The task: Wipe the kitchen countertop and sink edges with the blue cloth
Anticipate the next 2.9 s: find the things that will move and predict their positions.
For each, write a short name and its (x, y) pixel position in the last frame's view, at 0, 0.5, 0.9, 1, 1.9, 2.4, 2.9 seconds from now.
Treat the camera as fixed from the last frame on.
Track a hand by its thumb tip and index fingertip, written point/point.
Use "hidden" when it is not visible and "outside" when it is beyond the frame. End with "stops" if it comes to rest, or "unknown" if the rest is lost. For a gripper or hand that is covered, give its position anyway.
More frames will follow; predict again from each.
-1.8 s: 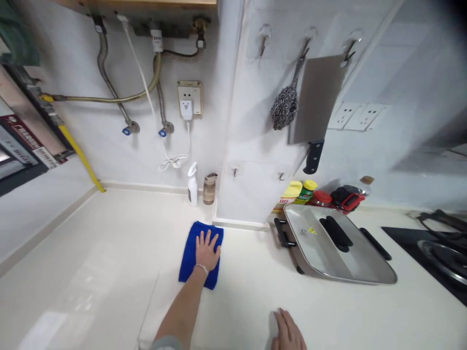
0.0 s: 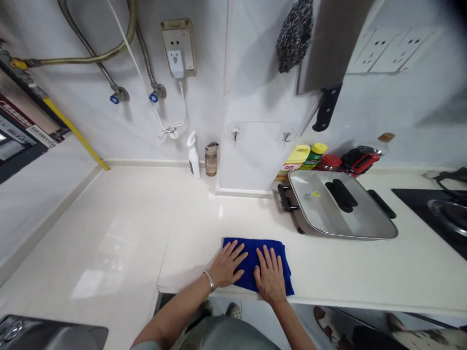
blue cloth: (257, 265) (260, 270) (252, 270) (242, 269) (163, 269) (200, 265) (241, 268)
left hand: (241, 273)/(249, 254) (238, 281)/(245, 263) (145, 259)/(141, 245) (134, 263)/(129, 250) (132, 270)/(124, 257) (124, 275)/(119, 264) (89, 297)/(70, 302)
right hand: (258, 267)/(258, 249) (261, 268)/(259, 250) (246, 271)/(239, 253) (236, 271)/(230, 253) (152, 282)/(142, 264) (192, 272)/(176, 263) (236, 278)/(222, 266)

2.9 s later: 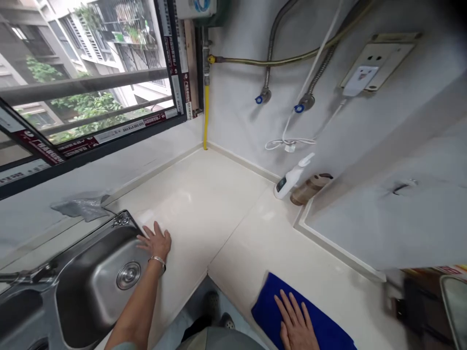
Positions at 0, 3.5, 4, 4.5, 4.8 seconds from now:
blue cloth: (299, 319) (173, 261) (162, 234) (156, 221) (154, 221)
right hand: (283, 321)/(277, 297) (161, 269)/(150, 258) (148, 246)/(140, 233) (138, 230)/(135, 220) (137, 232)/(134, 222)

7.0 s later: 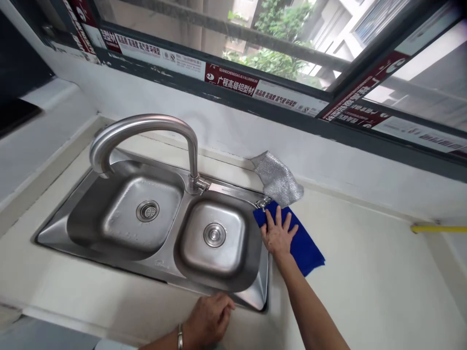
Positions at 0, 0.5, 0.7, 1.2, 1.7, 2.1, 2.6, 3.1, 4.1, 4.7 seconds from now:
blue cloth: (289, 238) (279, 265) (275, 263) (270, 230) (269, 255) (271, 278) (282, 302) (264, 324) (193, 275) (175, 253)
left hand: (225, 313)/(233, 313) (225, 313)/(232, 313) (225, 315)/(232, 314) (223, 319)/(233, 316) (223, 316)/(232, 316) (223, 315)/(231, 315) (226, 312)/(233, 316) (233, 308)/(248, 311) (193, 282)/(193, 268) (178, 254)/(174, 230)
right hand: (265, 226)/(267, 211) (250, 267)/(249, 253) (247, 269)/(247, 257) (250, 232)/(245, 220) (245, 261)/(243, 252) (251, 286)/(247, 274) (273, 309)/(272, 295) (298, 330)/(265, 300) (254, 335)/(248, 307) (294, 315)/(294, 301)

